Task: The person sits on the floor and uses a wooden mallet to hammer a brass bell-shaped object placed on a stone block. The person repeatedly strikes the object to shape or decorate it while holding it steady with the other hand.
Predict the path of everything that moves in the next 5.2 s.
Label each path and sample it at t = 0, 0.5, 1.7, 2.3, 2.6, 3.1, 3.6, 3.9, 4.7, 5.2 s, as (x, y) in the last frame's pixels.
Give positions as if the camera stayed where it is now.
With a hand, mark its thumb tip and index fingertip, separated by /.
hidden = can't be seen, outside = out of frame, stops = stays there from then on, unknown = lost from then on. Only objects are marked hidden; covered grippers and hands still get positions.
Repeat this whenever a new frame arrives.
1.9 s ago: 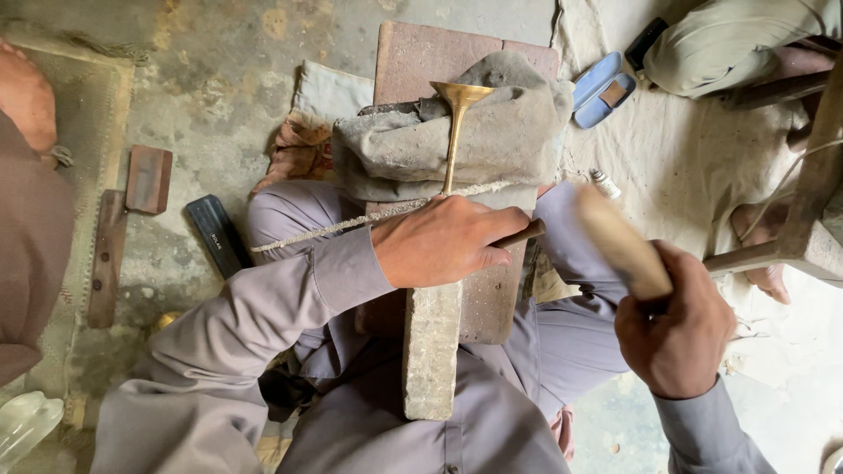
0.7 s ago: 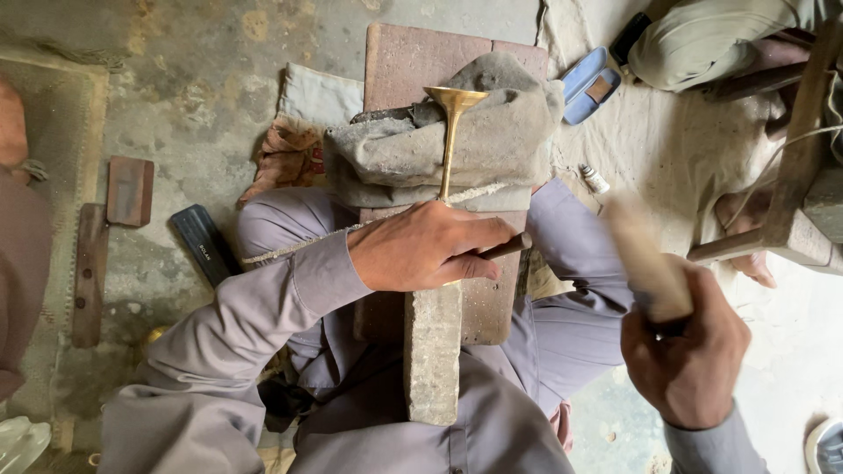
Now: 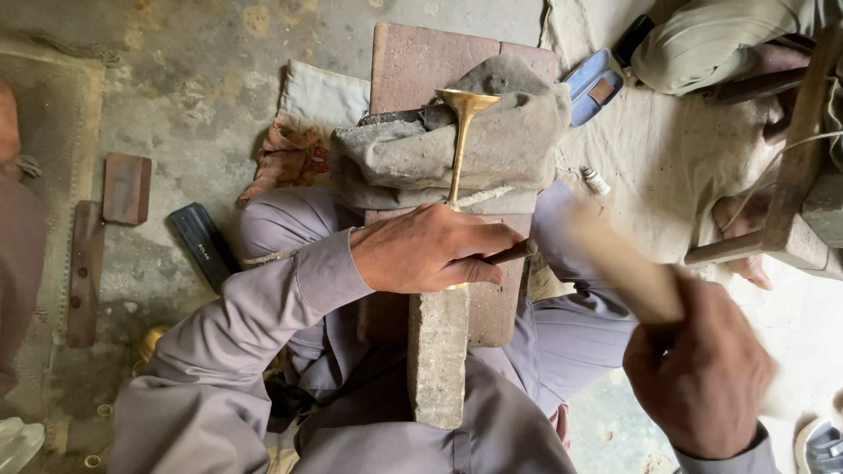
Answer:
wooden mallet: (635, 273) (641, 285) (690, 265) (645, 228) (596, 268) (593, 260) (598, 280) (593, 290) (579, 276) (565, 255)
small metal chisel: (511, 253) (503, 258) (443, 237) (460, 244) (457, 248) (448, 251) (439, 254) (434, 257) (423, 260) (415, 247)
brass goblet: (456, 178) (452, 181) (437, 199) (439, 198) (439, 202) (440, 204) (444, 209) (446, 205) (449, 196) (447, 197)
left hand: (502, 289)/(518, 249) (494, 295)/(507, 256) (451, 270)/(437, 240) (458, 278)/(458, 234) (455, 277)/(454, 235) (451, 280)/(447, 242) (445, 285)/(437, 248) (443, 285)/(433, 251) (436, 280)/(415, 254) (430, 282)/(411, 253)
right hand: (657, 307)/(678, 280) (652, 307)/(667, 277) (606, 330)/(647, 275) (649, 283)/(670, 226) (646, 296)/(660, 238) (633, 297)/(638, 252) (628, 316)/(648, 258) (627, 321)/(640, 258) (615, 310)/(621, 245) (613, 298)/(620, 239)

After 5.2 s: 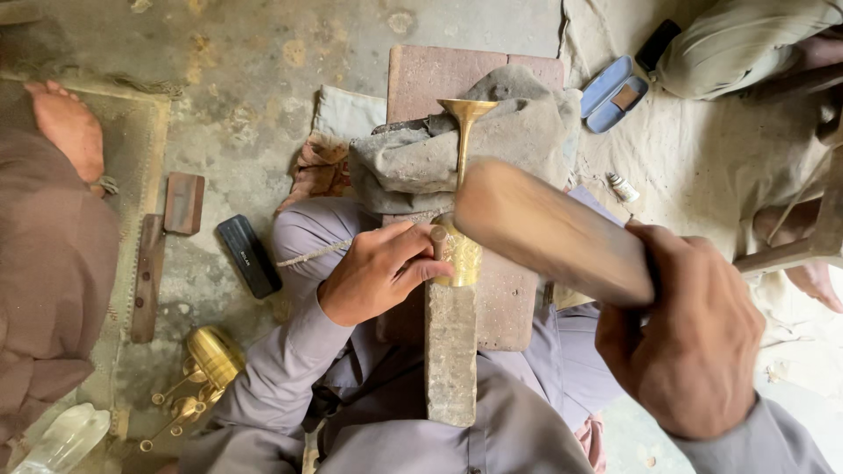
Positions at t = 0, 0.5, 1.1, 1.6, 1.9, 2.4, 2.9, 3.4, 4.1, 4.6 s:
wooden mallet: (580, 246) (550, 225) (528, 242) (577, 249) (616, 235) (657, 220) (608, 237) (617, 240) (642, 226) (615, 264)
small metal chisel: (437, 244) (397, 233) (383, 237) (490, 227) (502, 222) (498, 222) (498, 223) (498, 228) (496, 232) (494, 235)
left hand: (451, 276)/(433, 250) (417, 256)/(403, 240) (408, 261)/(391, 241) (494, 256)/(488, 213) (499, 252)/(496, 211) (493, 250)/(492, 212) (494, 253)/(491, 214) (496, 257)/(490, 220) (494, 262)/(484, 227) (490, 265)/(487, 229)
right hand: (631, 288)/(632, 227) (542, 306)/(549, 252) (514, 307)/(508, 256) (549, 302)/(562, 265) (598, 282)/(623, 238) (628, 280)/(652, 234) (625, 282)/(641, 233) (631, 285)/(642, 233) (636, 290)/(656, 237) (633, 300)/(657, 245)

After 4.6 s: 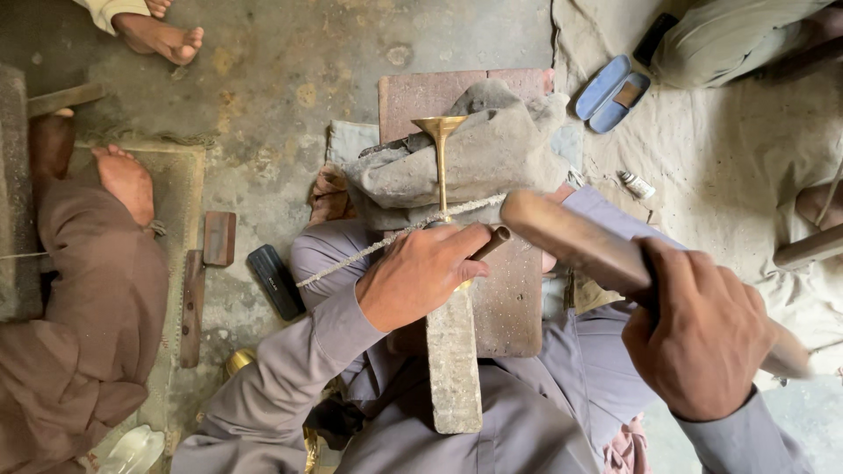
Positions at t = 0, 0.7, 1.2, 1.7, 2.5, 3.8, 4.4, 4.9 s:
wooden mallet: (619, 263) (640, 238) (608, 246) (639, 241) (608, 242) (604, 260) (563, 305) (532, 339)
small metal chisel: (490, 245) (481, 245) (478, 249) (473, 253) (469, 252) (453, 254) (386, 242) (380, 244)
brass goblet: (444, 208) (441, 210) (439, 210) (438, 213) (441, 211) (440, 212) (423, 201) (423, 201)
left hand: (490, 274)/(483, 240) (481, 271)/(474, 240) (478, 275)/(470, 243) (472, 276)/(468, 246) (452, 269)/(466, 247) (456, 271)/(443, 250) (404, 257)/(396, 247) (399, 259)/(391, 250)
right hand: (645, 300)/(659, 240) (634, 299)/(652, 244) (635, 303)/(643, 240) (641, 300)/(650, 228) (644, 289)/(643, 220) (645, 296)/(649, 247) (471, 255)/(500, 224) (508, 284)/(511, 275)

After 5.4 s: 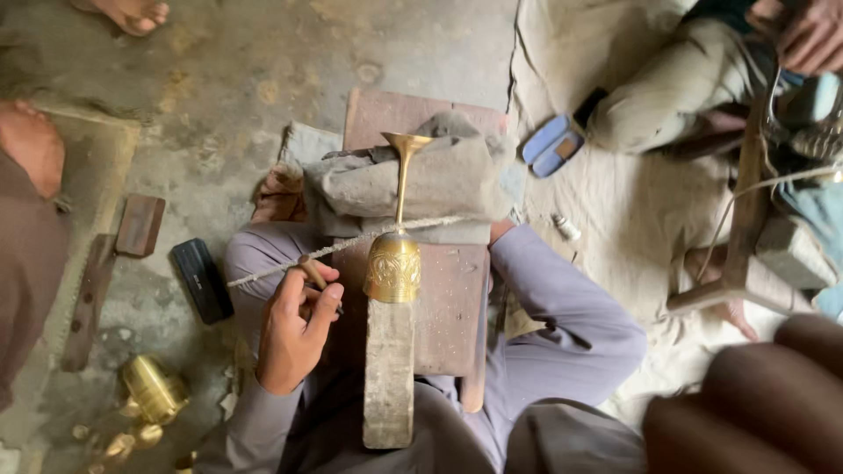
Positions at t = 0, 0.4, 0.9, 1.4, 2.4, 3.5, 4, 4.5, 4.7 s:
wooden mallet: (476, 375) (476, 375) (530, 317) (559, 298) (555, 305) (567, 272) (551, 296) (551, 270) (552, 265)
small metal chisel: (317, 279) (326, 283) (424, 282) (444, 279) (436, 279) (427, 280) (422, 283) (413, 279) (412, 283)
brass goblet: (398, 228) (398, 228) (407, 245) stops
left hand: (341, 290)/(336, 279) (357, 300)/(342, 276) (434, 309)/(425, 269) (439, 306)/(439, 271) (432, 307)/(434, 270) (425, 305)/(422, 272) (423, 306)/(419, 272) (417, 305)/(411, 276) (417, 307)/(407, 281)
right hand: (553, 327)/(578, 300) (496, 333)/(524, 310) (504, 354)/(536, 329) (565, 335)/(576, 280) (557, 337)/(571, 280) (561, 328)/(572, 268) (561, 327)/(559, 267) (560, 323)/(561, 260) (564, 321)/(563, 258)

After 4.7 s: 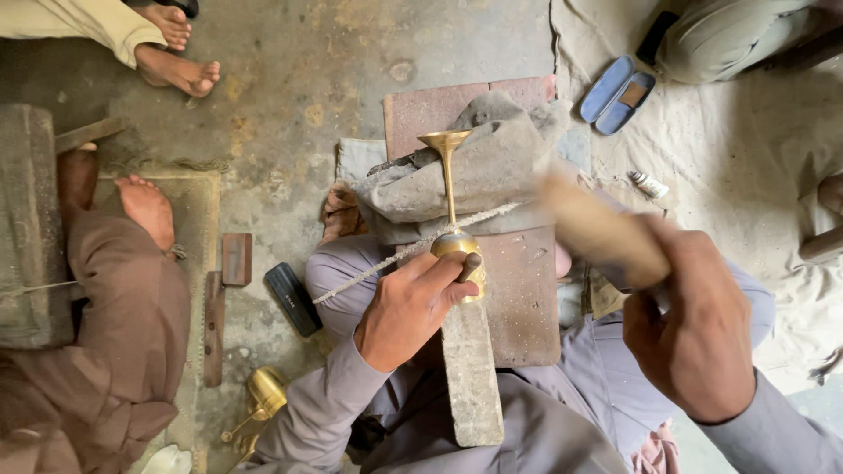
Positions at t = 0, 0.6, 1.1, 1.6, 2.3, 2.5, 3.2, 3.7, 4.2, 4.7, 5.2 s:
wooden mallet: (616, 240) (604, 260) (590, 238) (610, 279) (571, 271) (564, 285) (578, 288) (530, 282) (534, 273) (616, 262) (626, 281)
small metal chisel: (468, 269) (459, 268) (454, 270) (451, 274) hidden hidden hidden (418, 270) (405, 258) (481, 261) (490, 261)
brass goblet: (453, 226) (456, 233) (457, 231) (460, 219) (464, 234) (463, 222) (468, 204) (462, 235) (462, 235) (455, 231) (455, 230)
left hand: (477, 293)/(462, 267) (472, 296)/(451, 272) (467, 297)/(447, 271) (466, 298)/(450, 273) (466, 302)/(455, 273) (466, 304)/(454, 268) (462, 304)/(454, 270) (436, 290)/(429, 279) (430, 282)/(417, 270) (490, 289)/(475, 258) (493, 289)/(482, 257)
right hand: (644, 291)/(633, 221) (637, 294)/(620, 224) (636, 295)/(629, 223) (631, 288)/(619, 227) (616, 291)/(598, 232) (618, 301)/(591, 235) (618, 291)/(586, 231) (554, 348)/(536, 279) (540, 334)/(517, 270) (641, 298)/(628, 230) (643, 301)/(638, 232)

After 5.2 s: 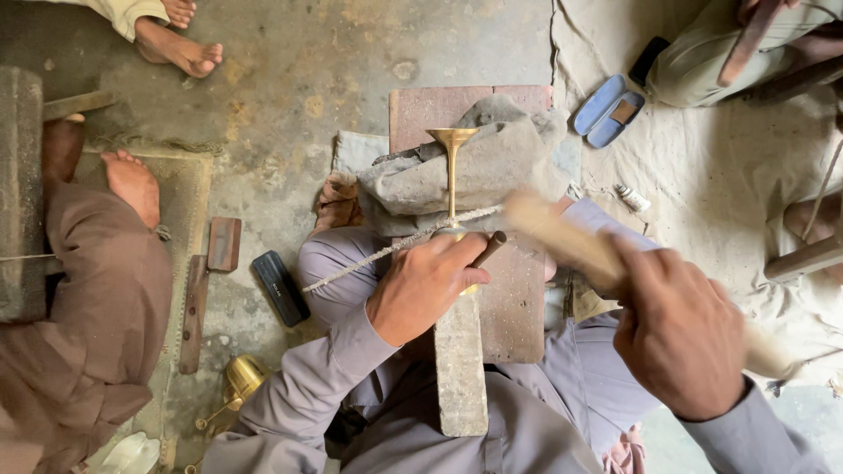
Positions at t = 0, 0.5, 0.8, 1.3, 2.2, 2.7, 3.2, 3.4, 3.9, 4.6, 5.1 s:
wooden mallet: (619, 274) (616, 264) (632, 234) (618, 281) (605, 270) (621, 286) (613, 275) (616, 271) (568, 256) (587, 273) (637, 198)
small metal chisel: (487, 250) (487, 248) (484, 253) (482, 259) (477, 261) (467, 267) (461, 265) (458, 262) (449, 265) (456, 219) (462, 185)
brass goblet: (453, 219) (457, 218) (456, 218) (456, 220) (459, 221) (458, 221) (459, 209) (461, 206) (461, 197) (459, 211) (454, 233)
left hand: (489, 278)/(480, 245) (488, 279)/(480, 247) (486, 282)/(481, 247) (484, 282)/(478, 248) (480, 286)/(471, 254) (475, 288)/(464, 257) (472, 287)/(453, 261) (469, 286)/(449, 262) (465, 285)/(445, 259) (458, 286)/(445, 261) (474, 217)/(461, 191)
right hand: (633, 294)/(634, 226) (621, 294)/(630, 232) (634, 296)/(630, 236) (637, 301)/(630, 235) (627, 300)/(629, 231) (627, 300)/(618, 233) (623, 286)/(609, 228) (628, 284)/(607, 228) (617, 270)/(604, 208) (619, 282)/(590, 218) (637, 261)/(668, 201)

